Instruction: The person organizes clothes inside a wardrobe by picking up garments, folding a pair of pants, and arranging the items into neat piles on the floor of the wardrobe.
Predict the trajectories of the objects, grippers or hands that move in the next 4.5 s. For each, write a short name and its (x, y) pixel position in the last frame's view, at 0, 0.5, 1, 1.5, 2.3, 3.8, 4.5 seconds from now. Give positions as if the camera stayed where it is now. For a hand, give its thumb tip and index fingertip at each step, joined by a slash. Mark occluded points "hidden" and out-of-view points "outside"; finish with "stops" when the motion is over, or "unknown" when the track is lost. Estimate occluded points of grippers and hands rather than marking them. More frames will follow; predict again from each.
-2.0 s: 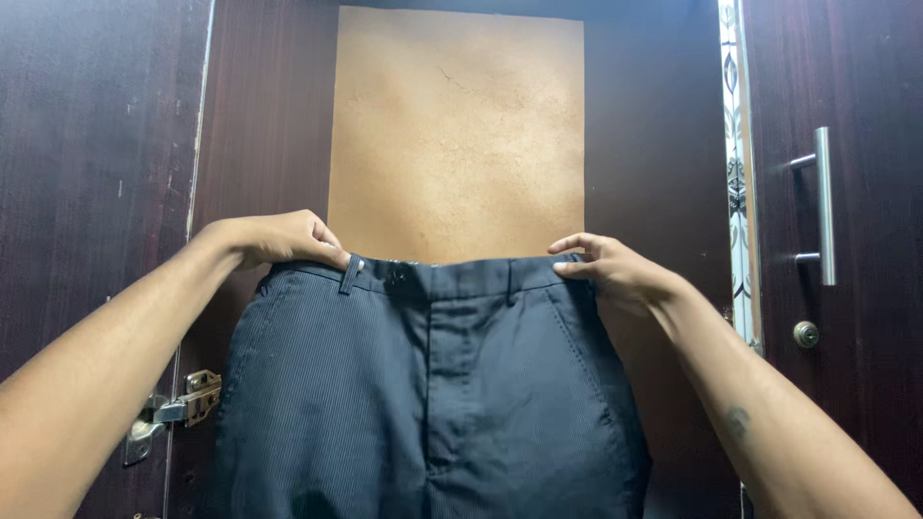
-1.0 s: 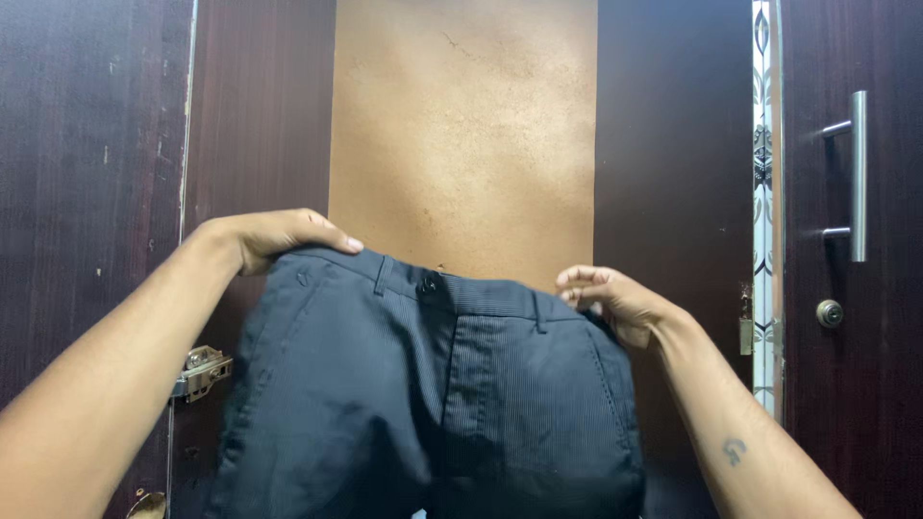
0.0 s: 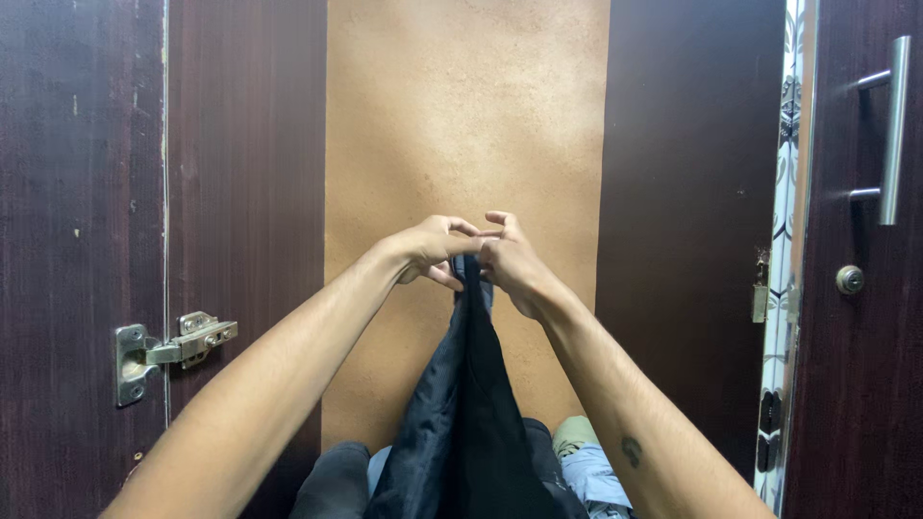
dark pinstriped trousers: (464, 425) (423, 410) (387, 367) (384, 354) (478, 351) (534, 507) (449, 484)
left hand: (480, 250)/(472, 238) (430, 214)/(449, 215) (406, 173)/(426, 174) (355, 131)/(379, 128) (326, 165)/(342, 158) (422, 489)/(439, 473) (282, 399)/(299, 376)
right hand: (484, 251)/(493, 215) (453, 328)/(446, 301) (377, 378)/(401, 389) (393, 495)/(424, 478) (564, 328)/(567, 308) outside/(465, 516) (535, 494)/(539, 478)

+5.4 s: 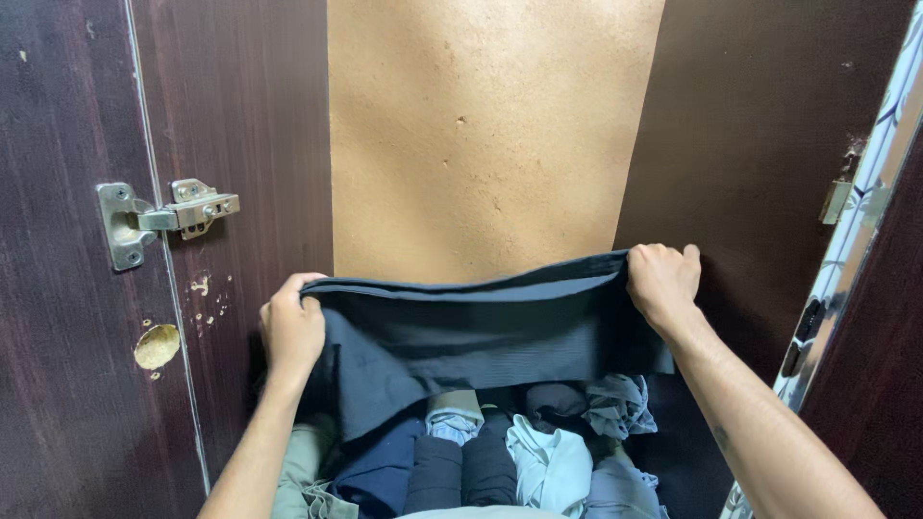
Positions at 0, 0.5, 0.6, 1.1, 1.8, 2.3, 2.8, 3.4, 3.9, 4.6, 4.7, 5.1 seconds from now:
dark pinstriped trousers: (476, 332) (486, 413) (487, 412) (456, 435) (436, 428) (444, 383) (496, 435) (506, 422) (534, 428) stops
left hand: (306, 295)/(319, 275) (452, 466)/(443, 457) (468, 462)/(463, 453) (393, 394)/(378, 358) (353, 273)/(366, 277) (353, 284)/(367, 264) (468, 390)/(514, 366) (502, 353)/(486, 337) (491, 382)/(486, 349) (492, 409)/(490, 376) (488, 410)/(487, 377) (493, 386)/(487, 357)
right hand: (643, 274)/(643, 275) (643, 252)/(647, 235) (630, 260)/(633, 238) (457, 377)/(468, 354) (455, 378)/(475, 343) (512, 368)/(506, 367) (608, 325)/(526, 345) (543, 350)/(525, 355) (447, 406)/(449, 397) (448, 491)/(415, 470) outside/(418, 501) outside

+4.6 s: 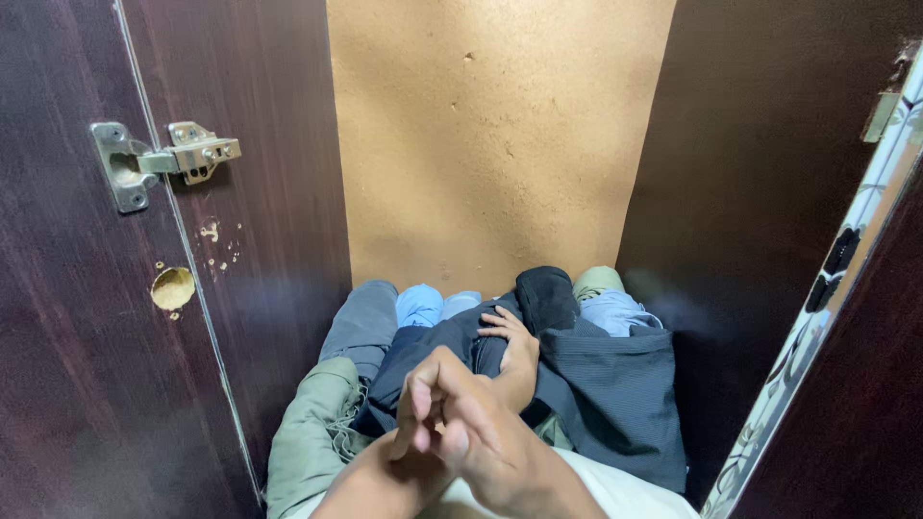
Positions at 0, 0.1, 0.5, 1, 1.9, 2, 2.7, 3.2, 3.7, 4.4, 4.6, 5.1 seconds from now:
dark pinstriped trousers: (548, 378) (548, 378) (545, 382) (555, 385) (519, 379) (522, 384) (545, 365) (520, 362) (514, 362) (496, 354) (497, 360) (472, 360)
left hand: (509, 364)/(507, 332) (505, 365)/(504, 333) (510, 342)/(504, 313) (519, 349)/(511, 331) (523, 275)/(521, 268) (522, 282)/(523, 277) (511, 281)/(531, 277) (481, 274)/(513, 259) (500, 252)/(498, 232) (467, 257)/(456, 287) (463, 266)/(472, 279) (445, 260)/(450, 280)
right hand: (453, 429)/(423, 412) (458, 477)/(426, 442) (384, 510)/(408, 492) (427, 434)/(462, 401) (522, 311)/(518, 322) (523, 319)/(524, 323) (561, 294)/(554, 285) (530, 307)/(539, 289) (537, 312)/(541, 295) (558, 299)/(542, 282) (524, 322)/(499, 317) (522, 307)/(488, 320)

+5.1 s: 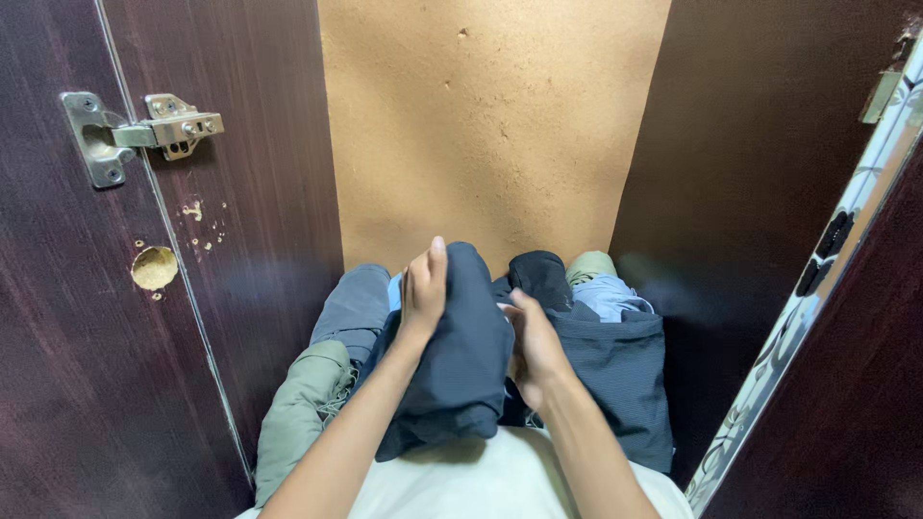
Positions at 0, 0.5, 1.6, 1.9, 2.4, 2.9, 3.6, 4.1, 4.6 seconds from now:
dark pinstriped trousers: (461, 346) (479, 351) (482, 357) (482, 362) (454, 348) (491, 315) (455, 333) (462, 340) (459, 356)
left hand: (435, 244)/(440, 264) (473, 250)/(470, 280) (457, 257)/(461, 277) (457, 255)/(482, 257) (434, 225)/(436, 226) (434, 233)/(454, 238) (427, 234)/(436, 233) (444, 238)/(464, 262) (447, 233)/(457, 252)
right hand: (512, 292)/(478, 306) (508, 298)/(495, 300) (518, 293)/(469, 305) (523, 297)/(471, 310) (465, 325)/(465, 308) (546, 285)/(523, 284) (486, 306)/(476, 299) (498, 307)/(480, 305) (487, 316)/(453, 329)

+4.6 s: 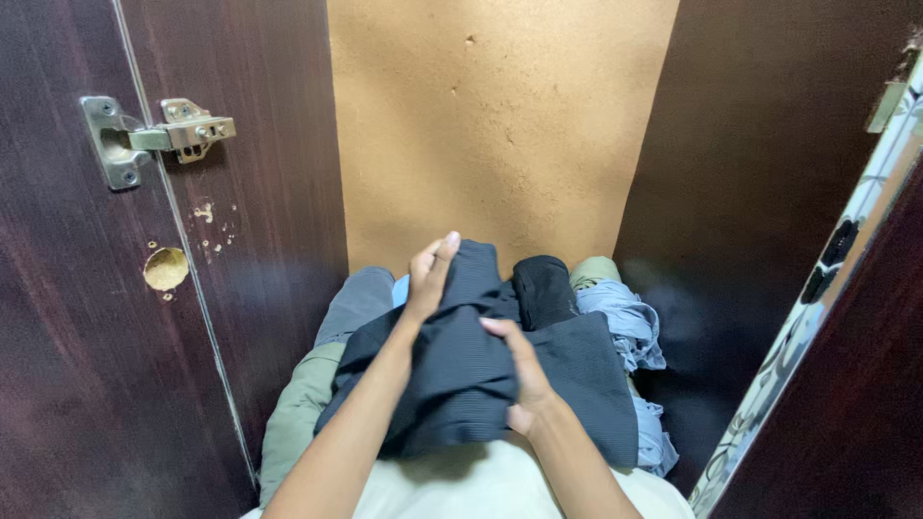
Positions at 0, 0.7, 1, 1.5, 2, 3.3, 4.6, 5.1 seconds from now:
dark pinstriped trousers: (461, 360) (489, 346) (502, 339) (508, 341) (486, 353) (509, 351) (510, 339) (471, 319)
left hand: (450, 238)/(460, 257) (483, 261)/(474, 262) (485, 259)/(481, 282) (474, 259)/(481, 246) (482, 258)/(466, 278) (484, 262)/(488, 282) (488, 287)/(497, 282) (389, 248)/(369, 234)
right hand: (489, 320)/(456, 333) (521, 303)/(513, 299) (547, 295)/(524, 293) (551, 295)/(494, 293) (515, 303)/(502, 303) (530, 331)/(495, 314) (536, 301)/(540, 282) (544, 299)/(545, 282)

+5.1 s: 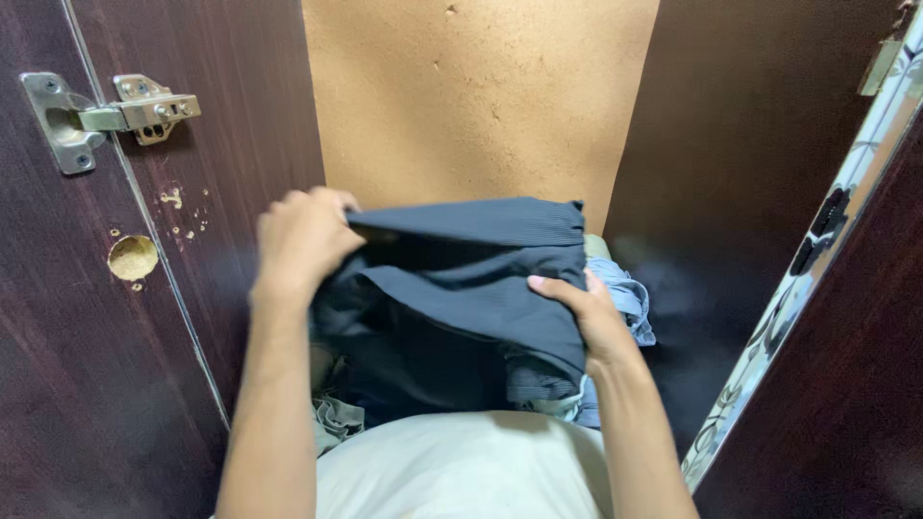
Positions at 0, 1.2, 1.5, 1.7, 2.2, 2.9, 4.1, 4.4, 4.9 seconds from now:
dark pinstriped trousers: (461, 303) (478, 333) (482, 336) (480, 341) (436, 354) (480, 320) (434, 349) (444, 343) (529, 306)
left hand: (374, 231)/(353, 218) (460, 240)/(460, 258) (458, 243)/(465, 236) (460, 245)/(480, 240) (462, 235)/(439, 241) (478, 241)/(463, 275) (420, 222)/(421, 254) (455, 222)/(452, 229) (496, 296)/(511, 306)
right hand: (535, 280)/(537, 263) (494, 306)/(503, 280) (508, 307)/(478, 307) (514, 310)/(480, 306) (453, 310)/(520, 251) (521, 294)/(546, 267) (472, 308)/(474, 291) (466, 326)/(481, 290) (579, 273)/(565, 278)

